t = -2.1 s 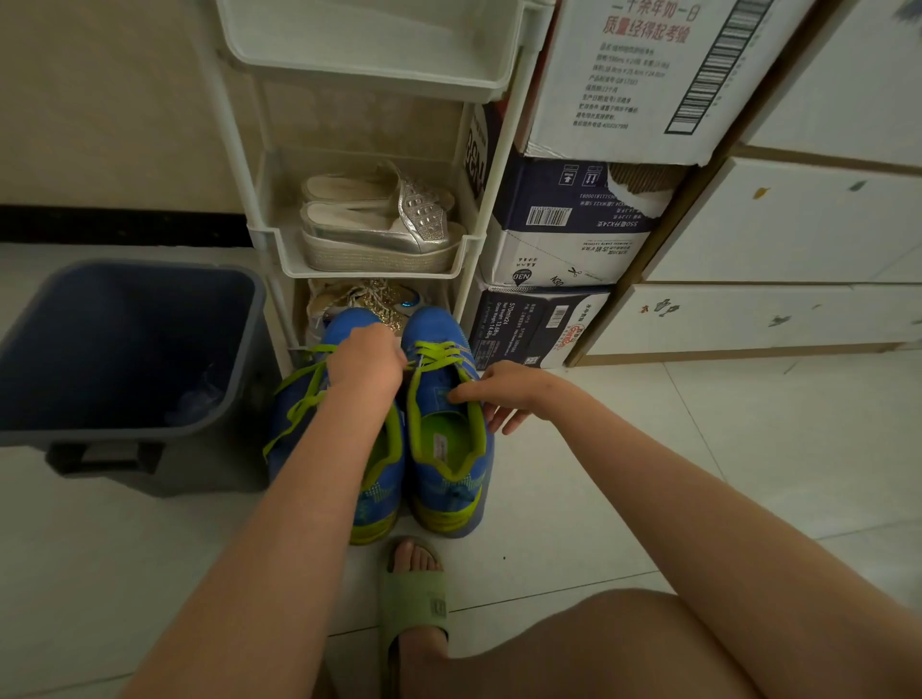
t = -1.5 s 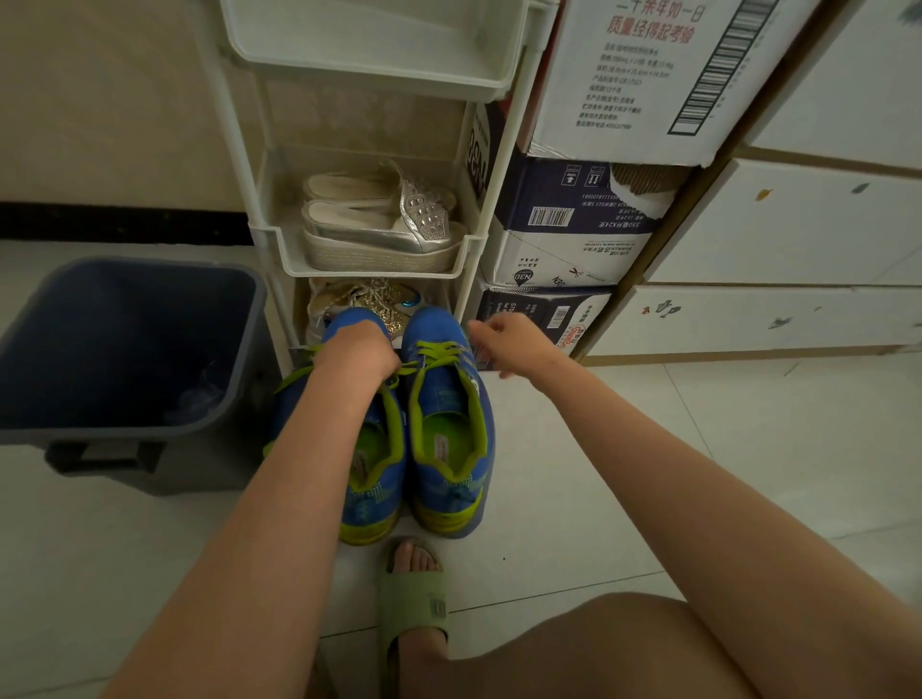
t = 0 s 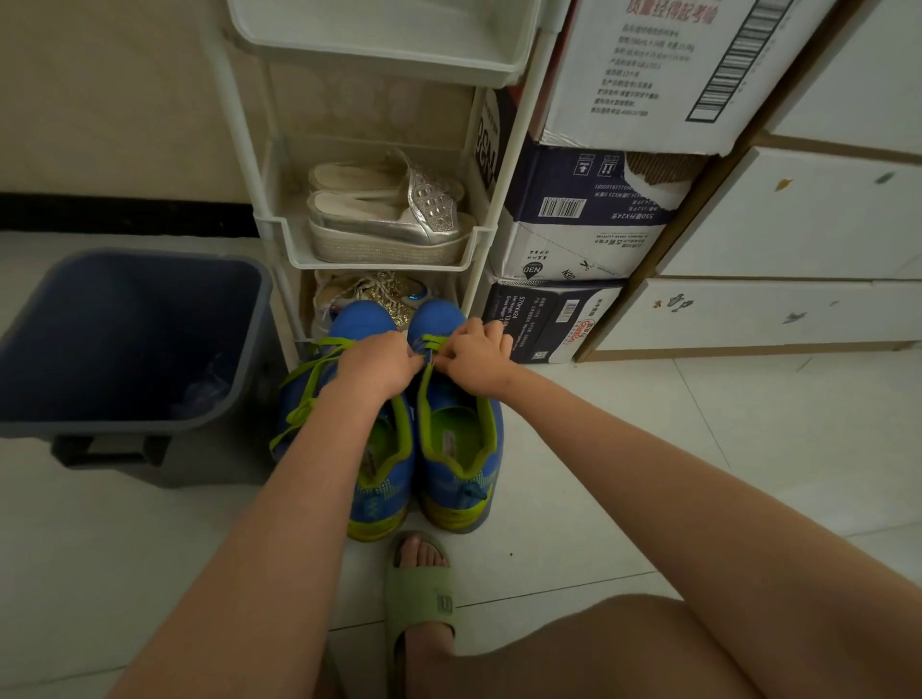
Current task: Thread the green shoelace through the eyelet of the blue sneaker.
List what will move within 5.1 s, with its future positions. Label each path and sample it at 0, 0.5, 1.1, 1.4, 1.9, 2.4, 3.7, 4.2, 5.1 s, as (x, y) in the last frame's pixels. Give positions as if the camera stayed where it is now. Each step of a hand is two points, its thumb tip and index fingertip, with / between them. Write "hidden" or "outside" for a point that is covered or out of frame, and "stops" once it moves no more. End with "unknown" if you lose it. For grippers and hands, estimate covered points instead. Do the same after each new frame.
green shoelace: (431, 346) (421, 348) (435, 327) (427, 297) (449, 347) (453, 318) (462, 346) (465, 346) (452, 354)
left hand: (418, 355)/(402, 378) (403, 354)/(395, 348) (416, 265)/(442, 282) (400, 218)/(431, 215) (431, 303)/(463, 304) (434, 275)/(448, 308) (462, 356)/(465, 361) (460, 352)/(459, 362) (391, 328)/(403, 327)
right hand: (433, 352)/(446, 357) (418, 343)/(409, 345) (436, 264)/(429, 281) (431, 312)/(424, 335) (457, 279)/(446, 292) (431, 338)/(422, 342) (486, 368)/(483, 370) (478, 352)/(478, 366) (517, 324)/(514, 345)

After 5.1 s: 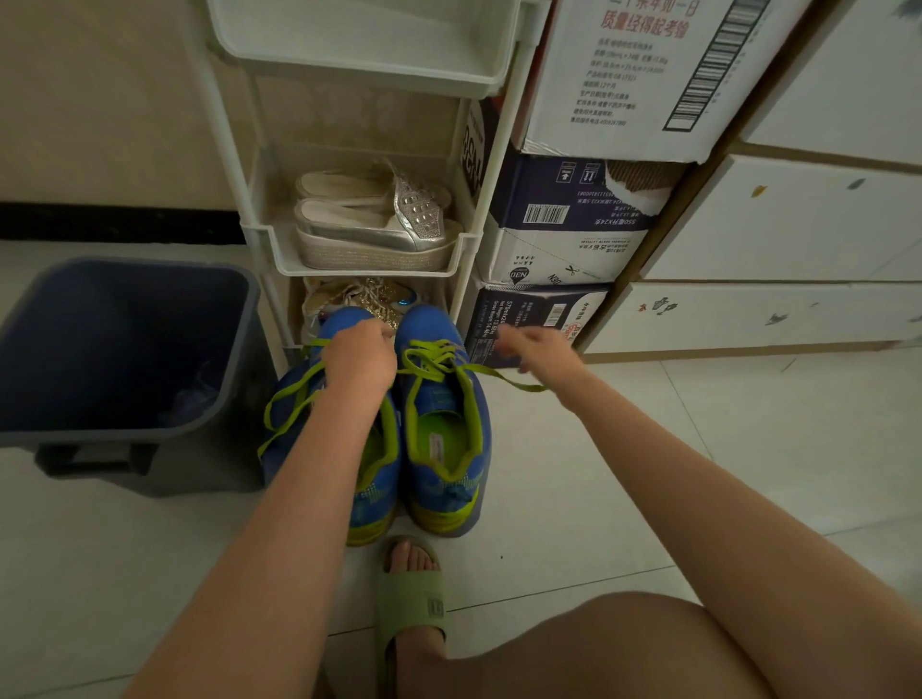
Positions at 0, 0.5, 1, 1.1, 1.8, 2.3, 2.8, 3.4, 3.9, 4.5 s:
green shoelace: (438, 359) (438, 356) (437, 355) (437, 354) (436, 355) (440, 354) (442, 355) (441, 355) (419, 354) (419, 355)
left hand: (378, 333)/(390, 333) (404, 351)/(410, 348) (409, 346)/(413, 345) (408, 346)/(412, 345) (409, 342)/(413, 349) (425, 347)/(421, 352) (424, 350)/(423, 355) (424, 356)/(406, 363) (399, 381)/(401, 379) (409, 364)/(405, 375)
right hand: (501, 329)/(500, 349) (571, 329)/(565, 345) (464, 365)/(468, 370) (482, 357)/(487, 358) (459, 373)/(463, 375) (474, 347)/(461, 359) (455, 366)/(464, 375) (460, 334)/(439, 331) (428, 371)/(424, 367) (415, 371)/(422, 355)

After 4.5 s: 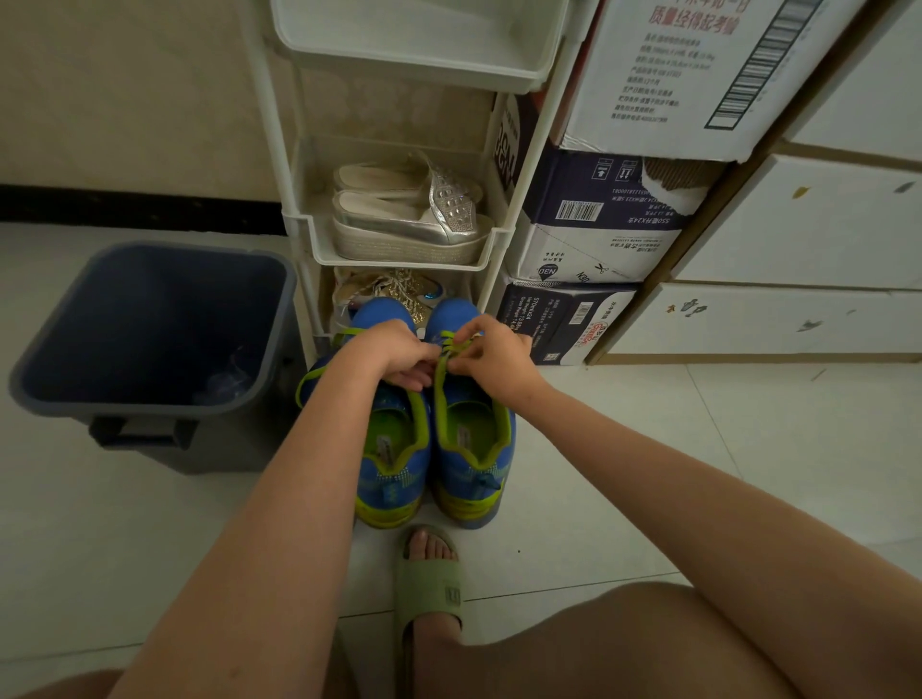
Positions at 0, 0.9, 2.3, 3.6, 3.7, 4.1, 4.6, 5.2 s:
left hand: (440, 354)/(435, 366) (437, 360)/(434, 363) (438, 366)/(444, 359) (436, 359)/(435, 360) (436, 358)/(428, 369) (441, 360)/(426, 372) (424, 350)/(408, 355) (449, 274)/(460, 286)
right hand: (445, 362)/(453, 346) (488, 349)/(495, 383) (453, 370)/(455, 359) (447, 365)/(449, 361) (446, 362)/(449, 362) (450, 358)/(446, 361) (455, 318)/(452, 318) (446, 260)/(440, 278)

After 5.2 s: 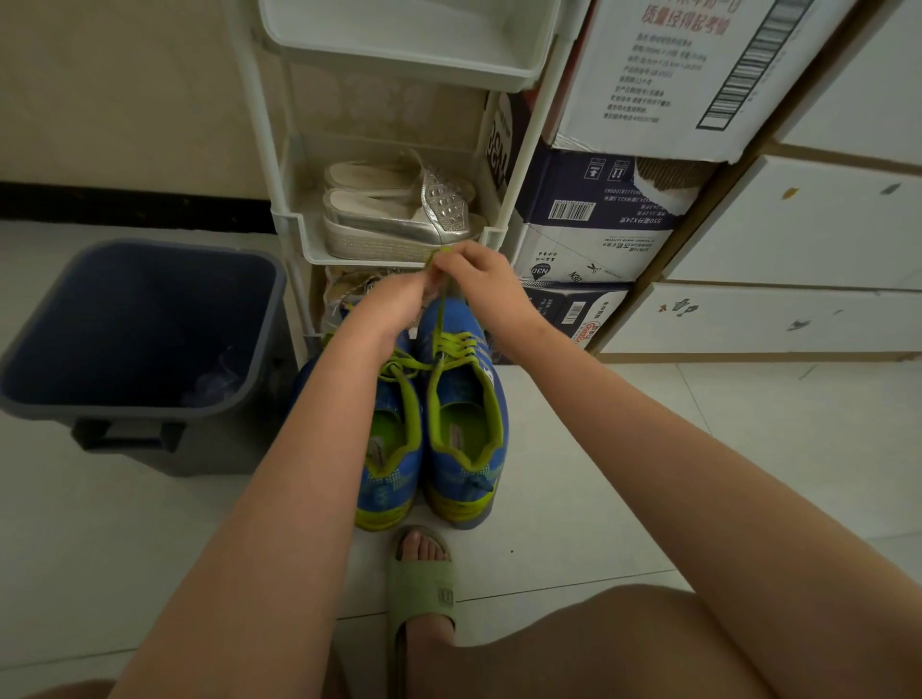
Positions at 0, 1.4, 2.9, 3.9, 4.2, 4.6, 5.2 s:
green shoelace: (444, 339) (453, 343) (466, 347) (419, 329) (462, 351) stops
left hand: (441, 274)/(452, 286) (427, 318)/(462, 302) (461, 346)/(460, 355) (478, 351)/(474, 356) (438, 288)/(443, 292) (405, 335)/(411, 321) (462, 331)/(455, 300)
right hand: (437, 260)/(432, 278) (494, 282)/(474, 293) (472, 379)/(489, 384) (492, 366)/(489, 373) (543, 335)/(536, 341) (515, 315)/(510, 350) (496, 349)/(499, 372)

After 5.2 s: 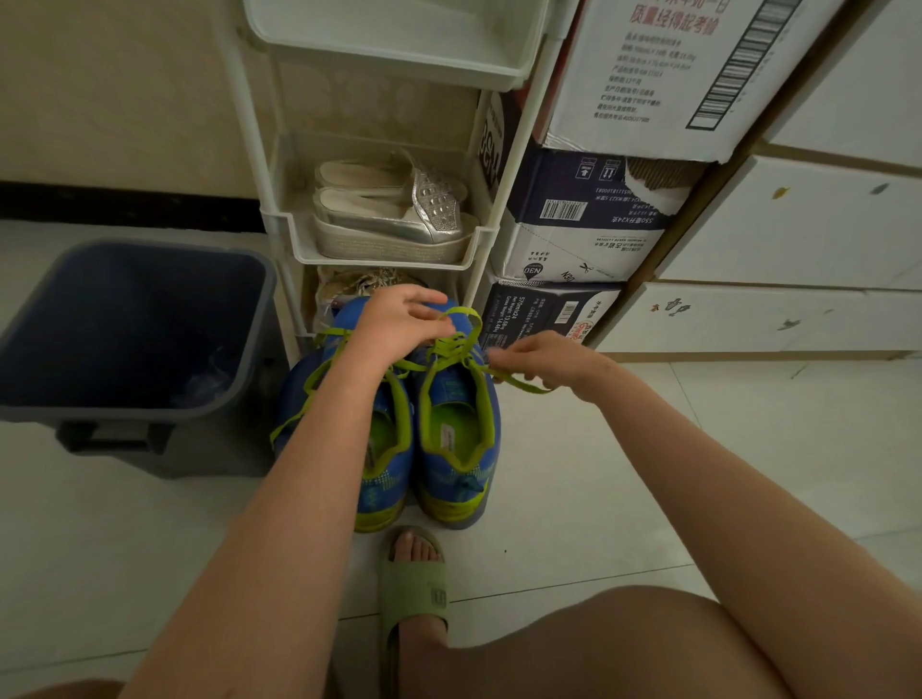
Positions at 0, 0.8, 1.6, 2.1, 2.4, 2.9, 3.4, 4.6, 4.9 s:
left hand: (453, 331)/(446, 300) (416, 364)/(431, 343) (443, 352)/(444, 350) (452, 346)/(439, 360) (449, 352)/(441, 360) (463, 358)/(452, 365) (462, 352)/(451, 358) (468, 358)/(459, 355) (461, 354)/(459, 355)
right hand: (487, 349)/(491, 372) (476, 355)/(476, 363) (530, 370)/(526, 364) (478, 339)/(487, 382) (474, 357)/(488, 389) (477, 362)/(484, 377) (488, 361)/(487, 363) (469, 354)/(483, 382) (475, 362)/(479, 372)

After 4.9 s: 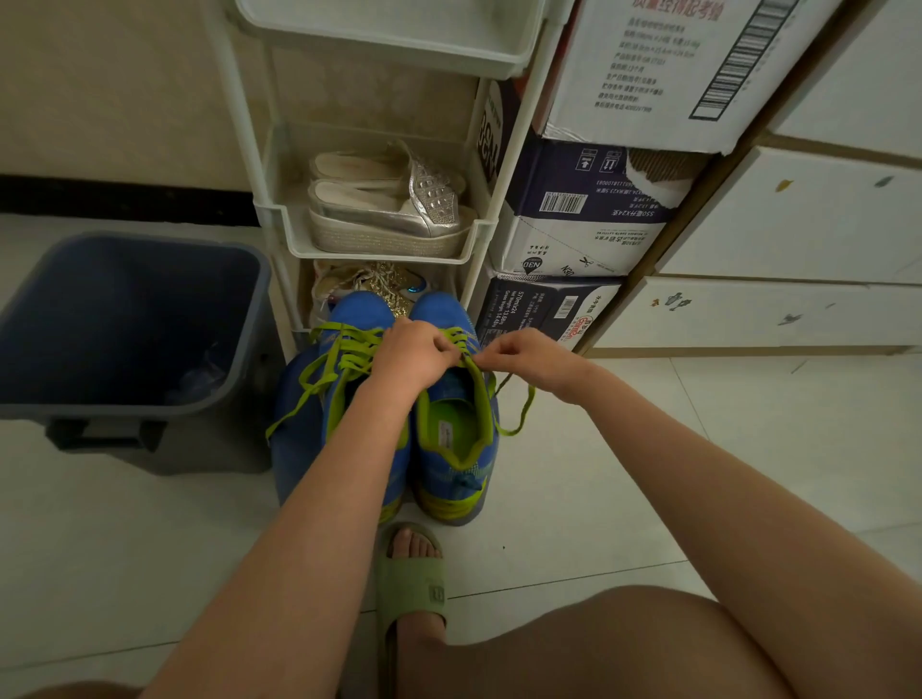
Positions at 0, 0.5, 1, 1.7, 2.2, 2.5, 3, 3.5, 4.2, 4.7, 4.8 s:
green shoelace: (462, 346) (452, 345) (447, 348) (430, 344) (429, 343) (442, 350) (439, 354) (442, 351) (439, 351) (436, 348) (434, 345)
left hand: (459, 349)/(457, 351) (433, 351)/(415, 360) (416, 367)/(407, 366) (418, 369)/(411, 368) (415, 371)/(405, 364) (394, 342)/(391, 349) (292, 262)/(316, 270) (423, 361)/(424, 348) (359, 336)/(351, 338) (403, 348)/(416, 342) (404, 354)/(418, 345)
right hand: (473, 357)/(478, 367) (503, 336)/(517, 353) (471, 374)/(485, 388) (439, 367)/(435, 366) (432, 377)/(433, 358) (488, 339)/(483, 348) (474, 409)/(498, 423) (468, 371)/(464, 345) (467, 381)/(485, 350) (451, 362)/(448, 350) (444, 370)/(441, 356)

